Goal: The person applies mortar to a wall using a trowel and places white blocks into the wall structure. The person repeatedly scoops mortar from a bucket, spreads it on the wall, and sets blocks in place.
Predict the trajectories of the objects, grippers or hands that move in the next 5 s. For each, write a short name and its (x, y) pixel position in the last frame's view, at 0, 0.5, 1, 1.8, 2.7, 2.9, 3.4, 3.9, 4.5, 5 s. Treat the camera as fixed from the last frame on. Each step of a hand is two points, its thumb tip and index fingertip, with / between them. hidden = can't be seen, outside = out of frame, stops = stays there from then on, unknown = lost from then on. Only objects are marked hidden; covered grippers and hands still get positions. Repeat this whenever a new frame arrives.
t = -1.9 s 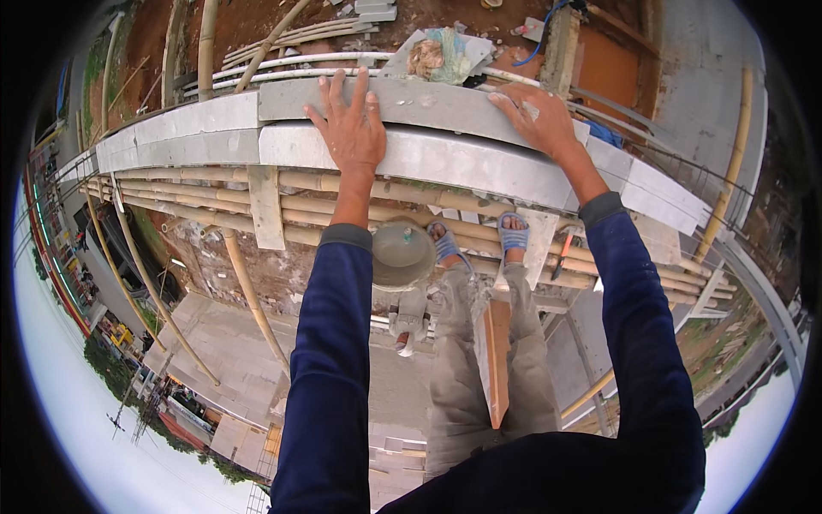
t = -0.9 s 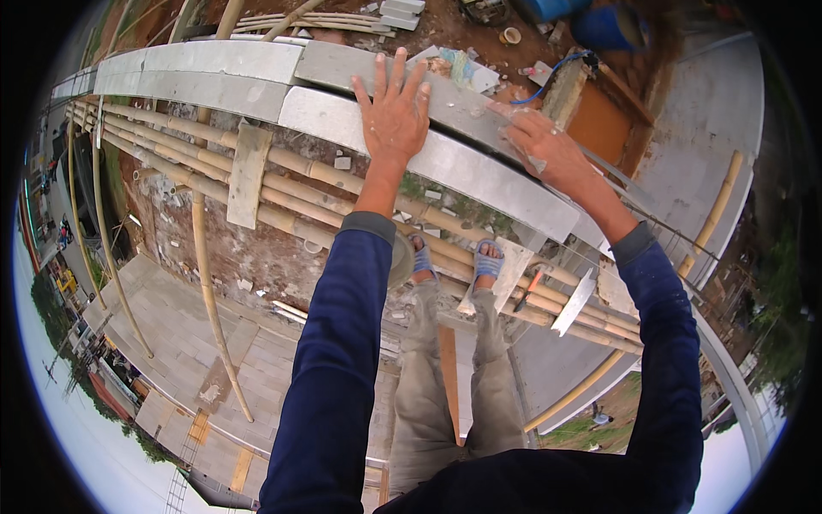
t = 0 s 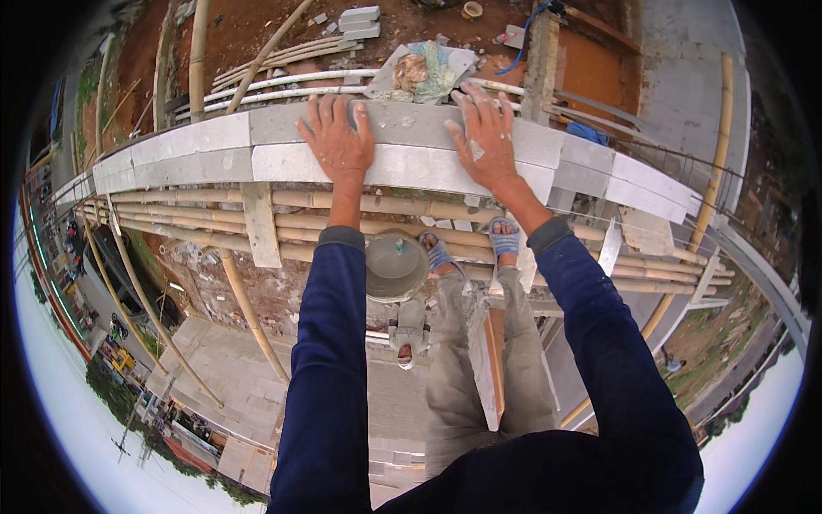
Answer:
light grey concrete block: (406, 125) (449, 125) (425, 118) (424, 131) (385, 120) (385, 122) (387, 125) (388, 112) (390, 125) (394, 116)
orange-handled claw hammer: (557, 254) (560, 254) (562, 245) (600, 180) (479, 181) (452, 177) (260, 140) (278, 46) (300, 75) (252, 125)
left hand: (361, 106)/(345, 98) (327, 107)/(311, 95) (312, 104)/(308, 100) (349, 117)/(333, 107) (365, 115)/(351, 103) (367, 112)/(354, 101) (378, 117)/(361, 106) (378, 114)/(361, 101) (374, 118)/(358, 104) (385, 125)/(366, 107)
right hand: (452, 122)/(462, 104) (534, 278)/(538, 274) (549, 261)/(560, 263) (585, 195)/(581, 210) (475, 232)/(479, 217) (477, 207)/(477, 211) (318, 154)/(332, 126) (307, 51)/(320, 58) (324, 89)/(336, 93) (337, 144)/(330, 114)

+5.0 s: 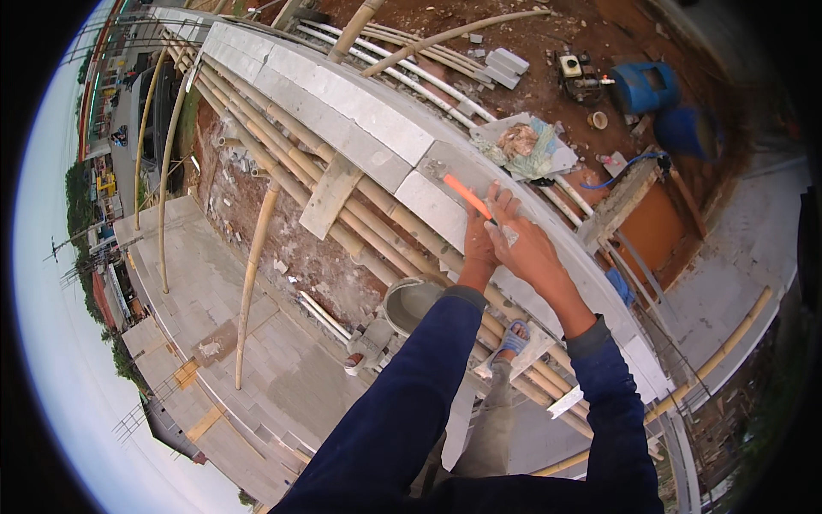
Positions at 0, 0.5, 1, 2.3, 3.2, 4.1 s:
light grey concrete block: (527, 225) (533, 232) (534, 245) (560, 279) stops
orange-handled claw hammer: (470, 198) (476, 198) (545, 329) (519, 422) (549, 434) hidden
left hand: (515, 226)/(512, 201) (515, 220)/(513, 199) (511, 211)/(508, 195) (496, 200)/(484, 172) (443, 371)/(449, 350) (468, 396)/(452, 386)
right hand: (492, 235)/(497, 201) (491, 228)/(497, 200) (534, 346)/(539, 344) (511, 438)/(517, 436) (531, 445)/(525, 444) (504, 459)/(501, 459)

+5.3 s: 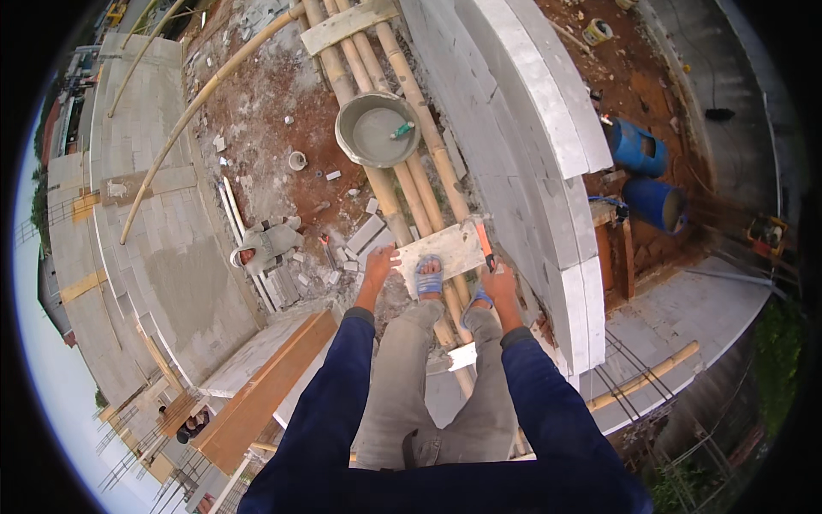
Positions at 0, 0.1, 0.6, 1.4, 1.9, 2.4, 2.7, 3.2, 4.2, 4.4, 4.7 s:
orange-handled claw hammer: (484, 242) (458, 212) (410, 194) (406, 199) (404, 202) (404, 202) (404, 202) hidden hidden hidden hidden
grey mortar bucket: (378, 130) (378, 130) (378, 130) (419, 200) (441, 223) (432, 217) (433, 223) (432, 222) (430, 214) stops
green-handled trowel: (399, 131) (399, 131) (399, 131) (399, 131) (460, 228) (443, 216) (447, 213) (445, 224) (576, 205) (582, 237) (586, 280)
left hand: (392, 240)/(393, 245) (380, 199)/(381, 202) (379, 150)/(372, 152) (389, 220)/(389, 214) (420, 238)/(421, 235) (407, 225)/(408, 221) (412, 242)/(414, 234) (405, 242)/(407, 234) (394, 228)/(395, 221) (394, 228)/(393, 219) (391, 226)/(389, 214)
right hand: (484, 268)/(495, 259) (455, 237)/(468, 228) (396, 210)/(411, 199) (476, 161)/(461, 155) (463, 226)/(471, 215) (444, 228)/(450, 219) (456, 233)/(469, 224) (460, 245)/(474, 241) (575, 227)/(585, 227) (575, 259)/(584, 258) (573, 303)/(583, 302)

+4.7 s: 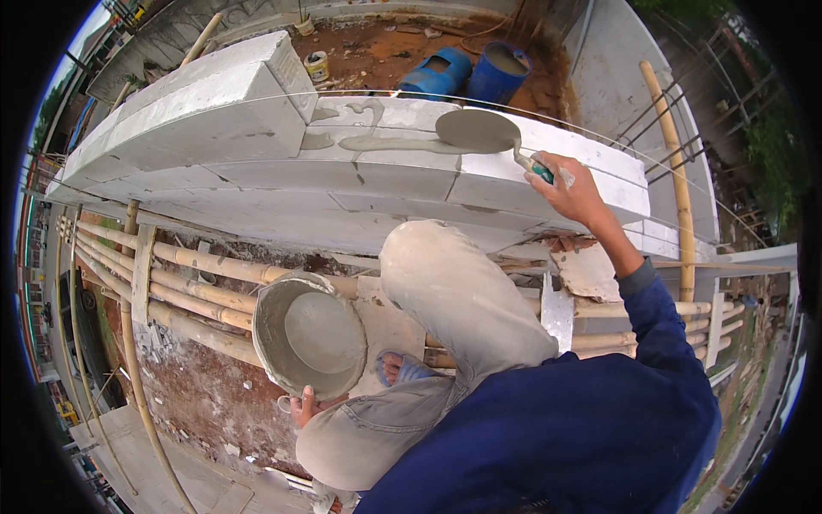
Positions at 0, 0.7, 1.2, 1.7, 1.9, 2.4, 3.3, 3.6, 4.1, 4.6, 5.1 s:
green-handled trowel: (495, 137) (577, 155) (597, 166) (299, 312) (309, 325) (329, 336) (313, 330) (291, 332) (371, 122) (410, 118) (568, 154)
left hand: (306, 388)/(300, 379) (299, 381)/(299, 378) (303, 383)/(304, 381) (314, 382)/(313, 372) (314, 378)/(314, 370) (312, 379)/(312, 369) (312, 377)/(313, 368) (310, 378)/(312, 368) (307, 379)/(307, 369) (303, 377)/(306, 369) (320, 405)/(321, 401)
right hand: (531, 175)/(537, 159) (590, 204)/(599, 192) (612, 208)/(620, 204) (328, 295)/(329, 279) (334, 327)/(333, 316) (359, 326)/(365, 308) (345, 338)/(357, 316) (327, 336)/(350, 319) (398, 124)/(427, 134) (435, 124)/(458, 135) (595, 182)/(602, 189)

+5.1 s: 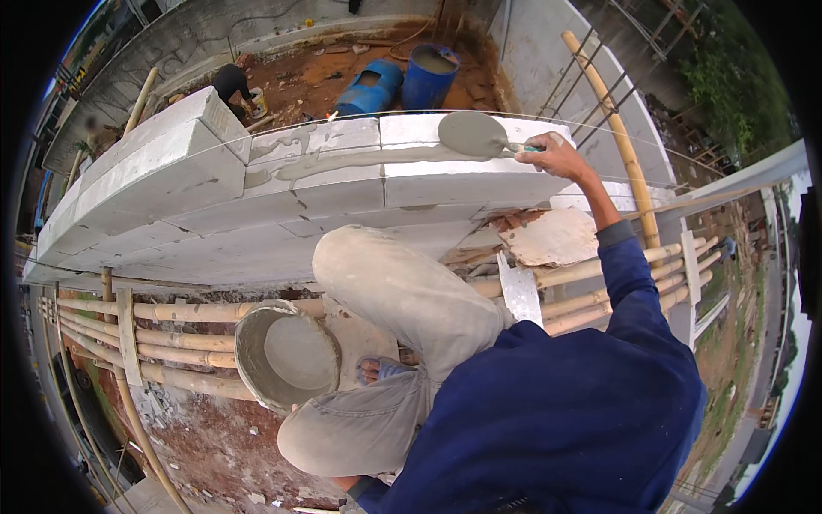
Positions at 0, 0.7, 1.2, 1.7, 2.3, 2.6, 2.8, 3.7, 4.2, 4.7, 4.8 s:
green-handled trowel: (485, 137) (372, 130) (425, 130) (470, 122) (280, 328) (312, 354) (306, 355) (284, 160) (329, 116) (393, 116) (383, 113)
left hand: (315, 424)/(316, 420) (305, 413)/(307, 408) (304, 409)/(306, 405) (304, 406)/(306, 403) (300, 389)/(306, 392) (302, 391)/(309, 391) (305, 395)/(311, 392) (299, 403)/(303, 399) (305, 400)/(306, 399) (296, 399)/(296, 397) (297, 400)/(298, 398)
right hand: (517, 157)/(529, 162) (409, 147)/(416, 138) (458, 160)/(462, 147) (493, 162)/(498, 146) (301, 315)/(301, 306) (318, 354)/(319, 338) (325, 346)/(335, 327) (314, 169)/(331, 166) (354, 127)/(369, 116) (425, 135)/(434, 120) (412, 140)/(419, 127)

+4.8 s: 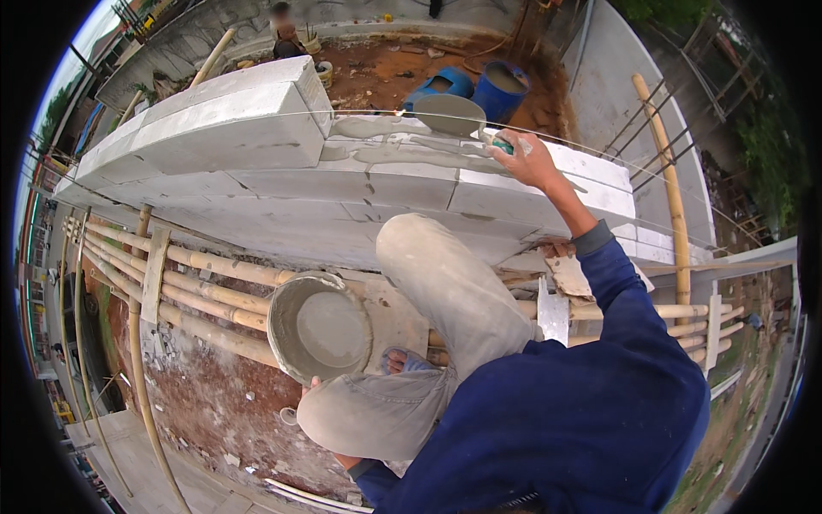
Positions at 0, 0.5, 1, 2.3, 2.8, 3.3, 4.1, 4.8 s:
green-handled trowel: (464, 121) (452, 126) (333, 237) (337, 235) (552, 150) (552, 147) (557, 163) (581, 179)
right hand: (487, 151)/(494, 141) (476, 150)/(483, 140) (385, 243)/(393, 230) (384, 258)/(402, 254) (574, 180)/(584, 189) (574, 181)/(582, 172) (557, 199)/(567, 187) (577, 215)/(588, 210)

